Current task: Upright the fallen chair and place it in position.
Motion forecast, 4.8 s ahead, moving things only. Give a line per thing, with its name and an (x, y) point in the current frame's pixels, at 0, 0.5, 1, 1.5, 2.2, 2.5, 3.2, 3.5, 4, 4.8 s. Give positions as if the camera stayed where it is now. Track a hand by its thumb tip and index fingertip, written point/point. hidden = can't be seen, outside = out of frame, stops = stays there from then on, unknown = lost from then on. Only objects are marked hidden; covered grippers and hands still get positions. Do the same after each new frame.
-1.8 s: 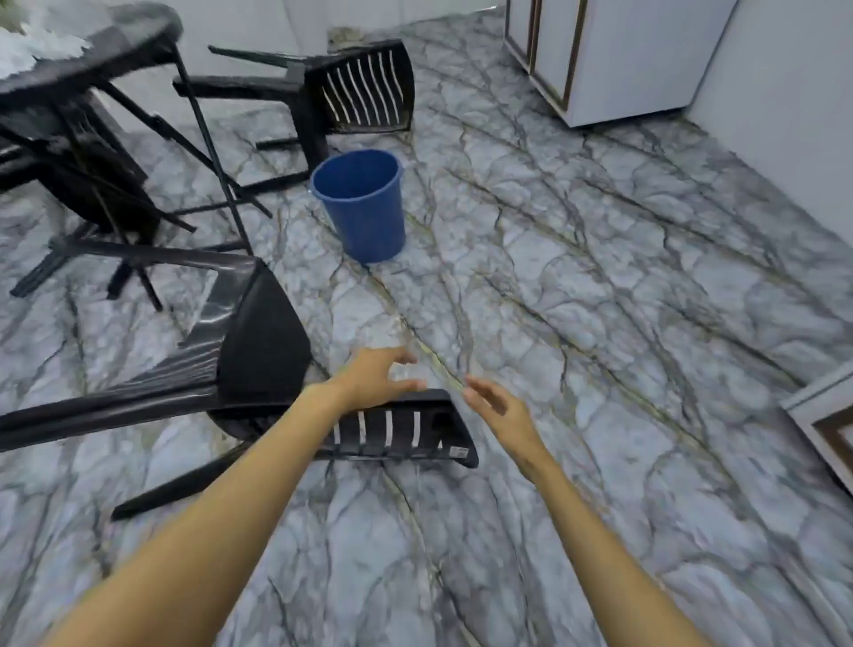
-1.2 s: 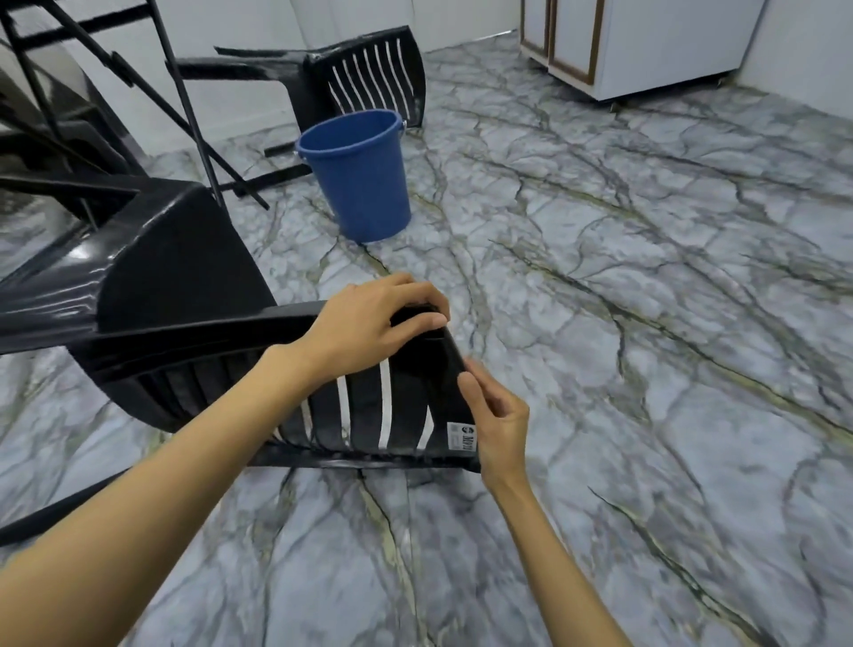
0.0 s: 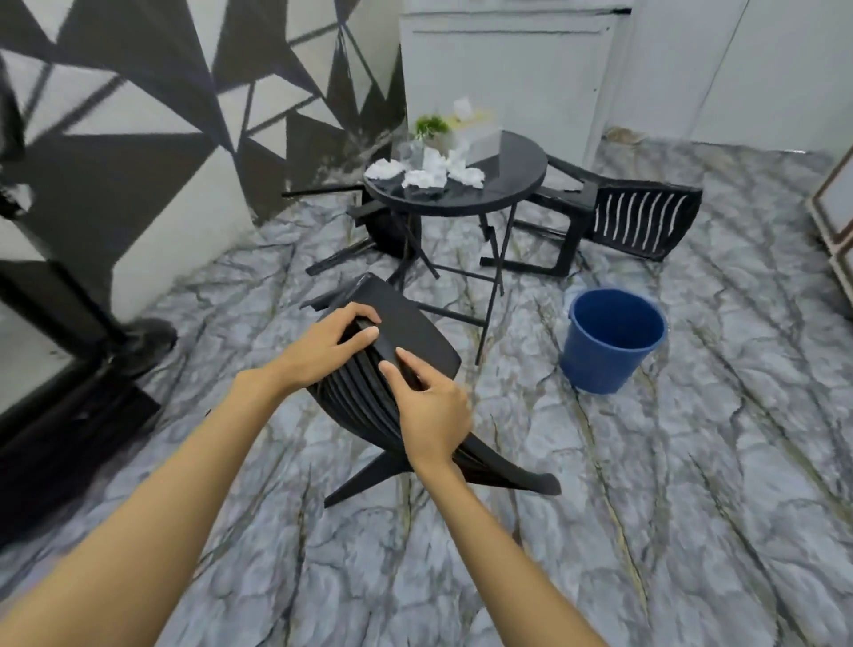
black plastic chair: (384, 390) (289, 331) (186, 304) (155, 306) (145, 320) (341, 362) stops
left hand: (377, 325)/(385, 319) (230, 256)/(244, 258) (96, 224)/(119, 217) (75, 237)/(96, 233) (56, 273)/(78, 276) (121, 250)/(141, 242) (536, 396)/(529, 381) (675, 375)/(652, 366) (832, 270)/(788, 281) outside/(833, 143)
right hand: (385, 357)/(400, 346) (244, 317)/(243, 291) (231, 316)/(261, 316) (211, 296)/(226, 290) (177, 286)/(218, 284) (223, 279)/(261, 268) (554, 406)/(592, 422) (704, 375)/(728, 398) outside outside

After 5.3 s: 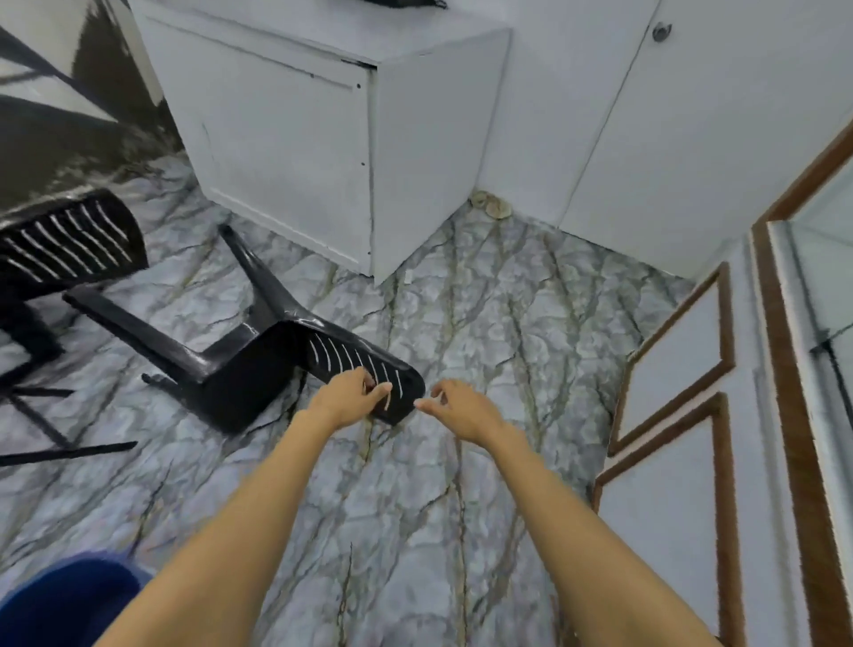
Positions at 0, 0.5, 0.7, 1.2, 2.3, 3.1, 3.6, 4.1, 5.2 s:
black plastic chair: (273, 354) (273, 354) (273, 354) (273, 354) (285, 356) (247, 304) (220, 269) (187, 243) (160, 230)
left hand: (391, 383)/(371, 389) (403, 302)/(388, 318) (394, 283)/(382, 301) (415, 302)/(411, 323) (417, 373)/(412, 373) (356, 259)/(338, 261) (299, 177)/(279, 174) (279, 148)/(262, 166) (164, 121)/(157, 115)
right hand: (416, 399)/(434, 398) (417, 304)/(422, 302) (404, 281)/(403, 280) (427, 295)/(412, 296) (417, 372)/(408, 376) (345, 255)/(333, 258) (269, 156)/(258, 161) (193, 94)/(180, 101) (146, 40)/(129, 59)

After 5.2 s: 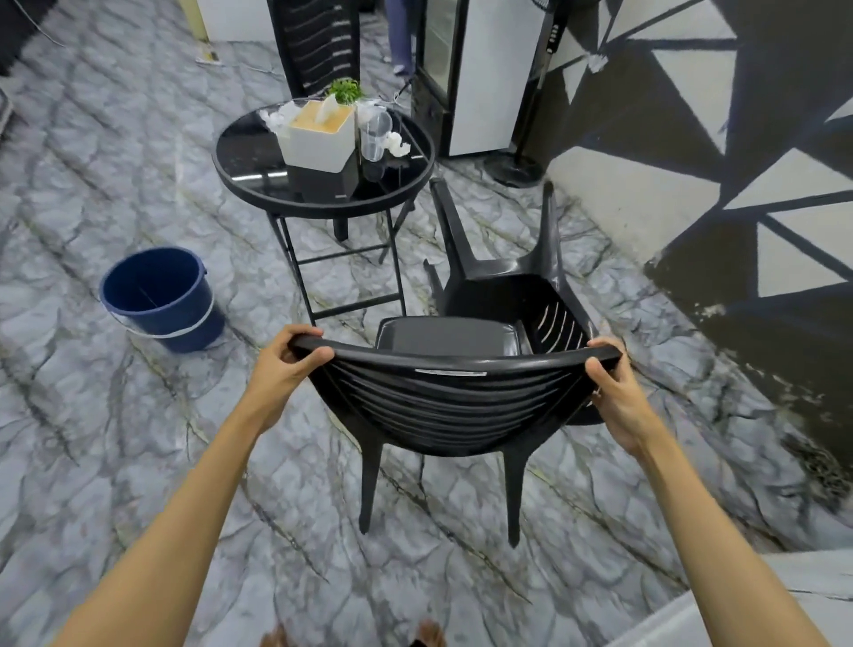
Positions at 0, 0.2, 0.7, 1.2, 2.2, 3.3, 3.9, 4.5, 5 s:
black plastic chair: (450, 400) (453, 404) (448, 422) (452, 422) (428, 453) stops
left hand: (329, 348)/(325, 335) (349, 336)/(343, 324) (363, 383)/(349, 364) (379, 408)/(367, 383) (738, 387)/(711, 370) (754, 238)/(722, 242) (717, 259)/(702, 278) (671, 373)/(662, 384) (640, 392)/(612, 400)
right hand: (590, 362)/(588, 345) (599, 380)/(602, 359) (585, 441)/(602, 421) (628, 461)/(618, 426) (759, 396)/(776, 412) (765, 231)/(764, 239) (722, 243)/(703, 244) (674, 358)/(648, 356) (629, 390)/(621, 394)

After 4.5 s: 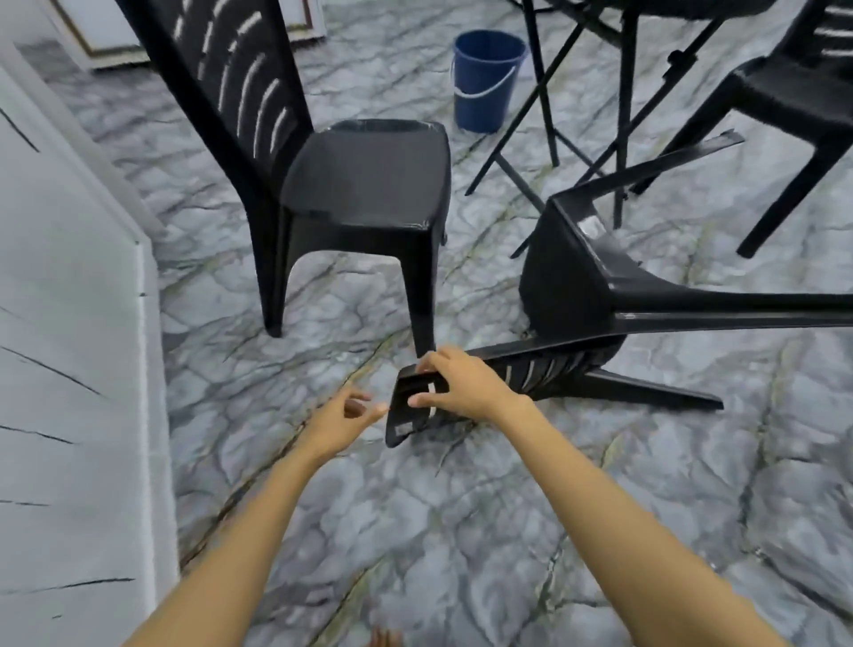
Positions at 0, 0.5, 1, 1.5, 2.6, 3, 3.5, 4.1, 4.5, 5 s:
black plastic chair: (593, 313) (574, 303) (576, 307) (624, 271) outside outside outside outside outside outside
left hand: (387, 403)/(374, 400) (400, 435)/(394, 402) (400, 425)/(398, 398) (496, 321)/(492, 300) outside outside outside outside outside outside
right hand: (408, 398)/(422, 371) (394, 402)/(388, 387) (390, 400)/(391, 388) (520, 278)/(513, 267) outside outside outside outside outside outside

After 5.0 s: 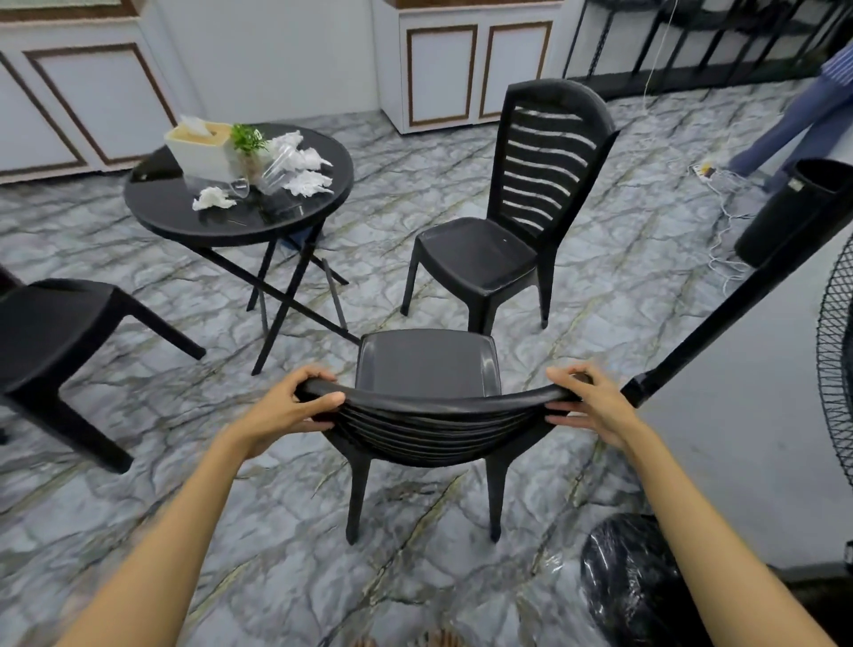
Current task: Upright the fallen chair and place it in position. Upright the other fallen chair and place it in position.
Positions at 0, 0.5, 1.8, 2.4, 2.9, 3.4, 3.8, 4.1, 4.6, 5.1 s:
black plastic chair: (426, 407) (440, 400) (430, 403) (412, 397) (292, 383) (257, 373) (269, 389) (263, 401) (361, 378) (361, 378)
left hand: (343, 402)/(340, 382) (345, 407)/(343, 366) (337, 377)/(322, 368) (322, 398)/(306, 383) (168, 398)/(161, 388) (135, 395)/(132, 389) (145, 398)/(131, 378) (124, 404)/(102, 388) outside outside
right hand: (545, 374)/(555, 377) (557, 386)/(544, 378) (534, 373)/(557, 364) (524, 369)/(542, 367) (392, 332)/(412, 324) (350, 315)/(373, 309) (361, 315)/(376, 312) (363, 300)/(392, 309) outside outside

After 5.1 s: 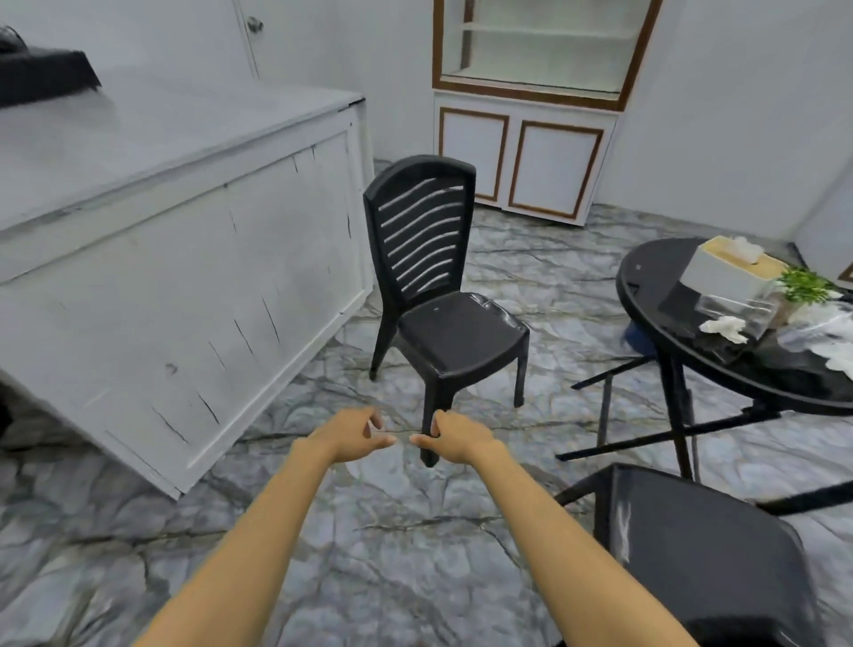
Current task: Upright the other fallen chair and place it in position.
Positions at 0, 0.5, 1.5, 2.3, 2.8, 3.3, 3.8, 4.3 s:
left hand: (394, 439)/(378, 431) (337, 291)/(332, 292) (398, 141)/(404, 144) (437, 155)/(457, 168) (436, 151)/(456, 172) (432, 135)/(447, 168) (444, 174)/(466, 178) (432, 146)/(448, 170)
right hand: (411, 435)/(440, 440) (351, 289)/(371, 302) (405, 173)/(413, 196) (415, 182)/(411, 206) (388, 187)/(385, 208) (392, 185)/(384, 204) (395, 194)/(370, 216) (397, 193)/(388, 196)

